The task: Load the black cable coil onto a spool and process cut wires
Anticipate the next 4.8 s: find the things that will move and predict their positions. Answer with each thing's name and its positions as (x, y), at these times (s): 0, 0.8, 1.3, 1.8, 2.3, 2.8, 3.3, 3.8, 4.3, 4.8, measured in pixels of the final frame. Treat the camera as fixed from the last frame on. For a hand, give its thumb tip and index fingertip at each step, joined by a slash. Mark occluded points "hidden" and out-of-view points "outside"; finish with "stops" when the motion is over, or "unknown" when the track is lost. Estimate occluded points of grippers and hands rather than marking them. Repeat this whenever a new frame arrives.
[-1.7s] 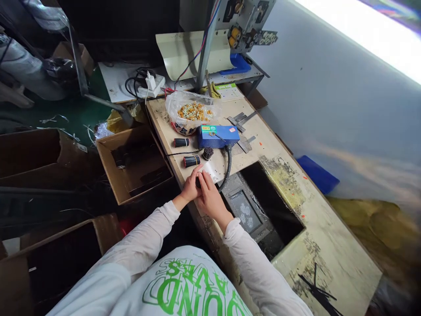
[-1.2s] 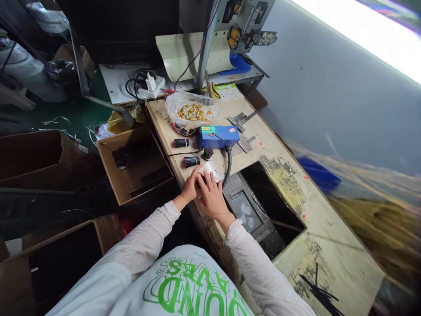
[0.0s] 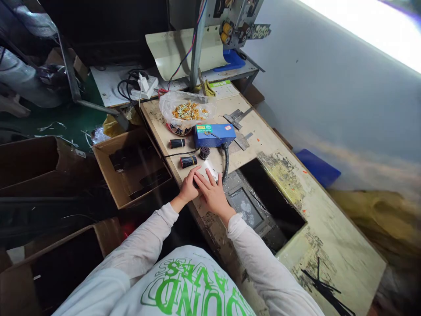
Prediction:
bundle of short black wires: (195, 183) (193, 186) (190, 193) (203, 192) (204, 189) (206, 186) (203, 189) (194, 189) (184, 188) (185, 192)
left hand: (202, 184)/(201, 167) (193, 181)/(193, 166) (191, 185)/(196, 171) (214, 200)/(213, 186) (214, 198)/(213, 182) (216, 196)/(211, 174) (216, 202)/(213, 174) (202, 191)/(205, 174) (191, 189)/(194, 170) (194, 194)/(197, 174)
right hand: (204, 195)/(194, 177) (216, 197)/(213, 189) (219, 200)/(218, 194) (196, 211)/(195, 187) (196, 206)/(194, 189) (196, 204)/(196, 190) (194, 207)/(194, 191) (202, 208)/(201, 195) (196, 204)/(195, 192) (196, 205)/(198, 192)

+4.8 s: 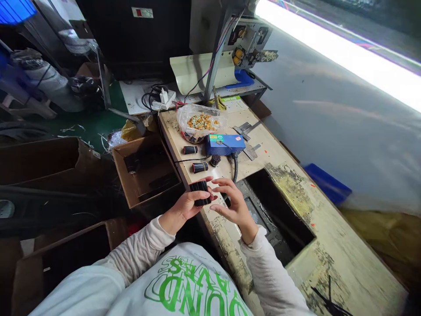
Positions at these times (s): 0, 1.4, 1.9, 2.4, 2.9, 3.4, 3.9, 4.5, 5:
bundle of short black wires: (200, 193) (140, 181) (136, 176) (140, 175) (140, 176) (135, 176) (158, 168) (188, 194) (204, 206)
thin rubber band: hidden hidden hidden hidden hidden hidden (166, 148) (201, 184) (206, 198)
left hand: (209, 195)/(212, 177) (147, 175)/(149, 165) (143, 171)/(145, 163) (147, 171)/(149, 161) (147, 172)/(149, 163) (141, 171)/(143, 162) (165, 170)/(171, 154) (196, 203)/(200, 190) (212, 224)/(213, 210)
right hand: (211, 204)/(213, 193) (197, 120)/(197, 121) (195, 118)/(196, 120) (199, 109)/(201, 111) (199, 120)/(198, 121) (194, 114)/(195, 116) (167, 147)/(170, 150) (206, 178)/(213, 159) (221, 237)/(194, 186)

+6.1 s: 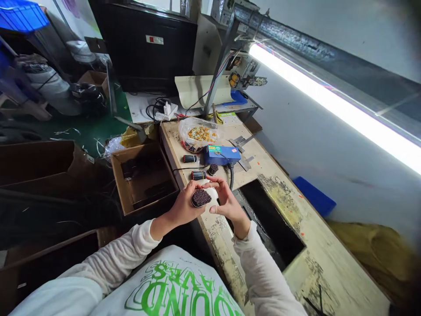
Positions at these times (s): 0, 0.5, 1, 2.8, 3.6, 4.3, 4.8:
right hand: (211, 213)/(210, 179) (200, 214)/(200, 185) (193, 207)/(186, 198) (199, 194)/(200, 195) (118, 286)/(123, 271) outside outside

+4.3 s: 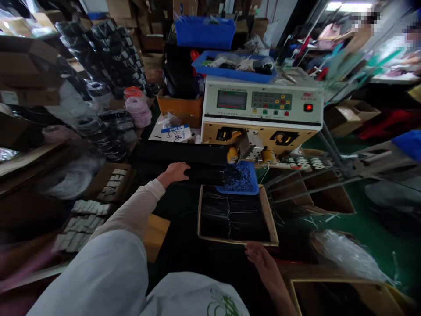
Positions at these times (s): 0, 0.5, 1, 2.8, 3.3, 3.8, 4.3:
left hand: (186, 176)/(189, 167) (168, 172)/(171, 167) (190, 178)/(190, 171) (206, 179)/(206, 174) (208, 177)/(211, 173) (194, 167)/(200, 168) (196, 164)/(200, 165)
right hand: (250, 249)/(247, 245) (245, 238)/(243, 235) (240, 238)/(238, 235) (233, 180)/(230, 176) (234, 182)/(231, 181) (222, 180)/(220, 177) (233, 179)/(231, 180)

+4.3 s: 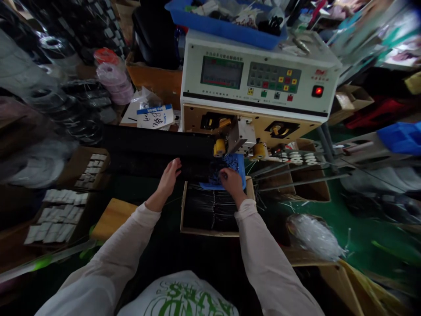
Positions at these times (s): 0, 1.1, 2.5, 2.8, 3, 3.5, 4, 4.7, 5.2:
bunch of loose cut black wires: (199, 169) (199, 169) (199, 171) (199, 173) (202, 173) (207, 175) (209, 174) (212, 175) (200, 172)
left hand: (175, 159)/(181, 159) (164, 173)/(168, 165) (175, 156)/(183, 158) (180, 158)/(191, 160) (182, 159)/(192, 158) (202, 180)/(201, 176) (196, 177)/(195, 177) (198, 176)/(196, 176) (169, 160)/(178, 160)
right hand: (218, 175)/(217, 175) (205, 173)/(204, 169) (222, 166)/(211, 162) unknown

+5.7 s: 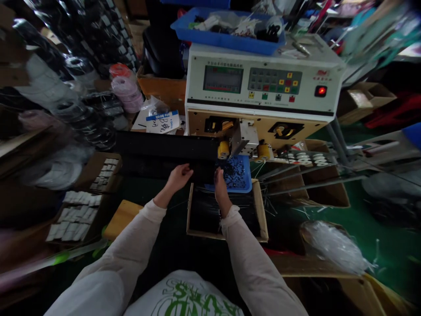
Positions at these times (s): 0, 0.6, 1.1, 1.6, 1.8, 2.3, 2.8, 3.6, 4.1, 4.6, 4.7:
bunch of loose cut black wires: (205, 173) (205, 174) (206, 171) (211, 173) (212, 173) (212, 177) (206, 169) (271, 233) outside (222, 237) (214, 231)
left hand: (192, 169)/(191, 166) (187, 179)/(190, 180) (168, 168)/(170, 169) (208, 191)/(209, 168) (206, 183)/(208, 170) (202, 187)/(207, 180) (201, 177)/(205, 168) (287, 225)/(279, 215) outside (234, 238)/(232, 230) (224, 228)/(222, 221)
right hand: (221, 170)/(216, 165) (224, 171)/(219, 167) (224, 168)/(215, 165) (224, 167)/(214, 163) (227, 170)/(219, 167) (233, 179)/(227, 175) (242, 188)/(236, 186) (284, 262)/(274, 247) unknown

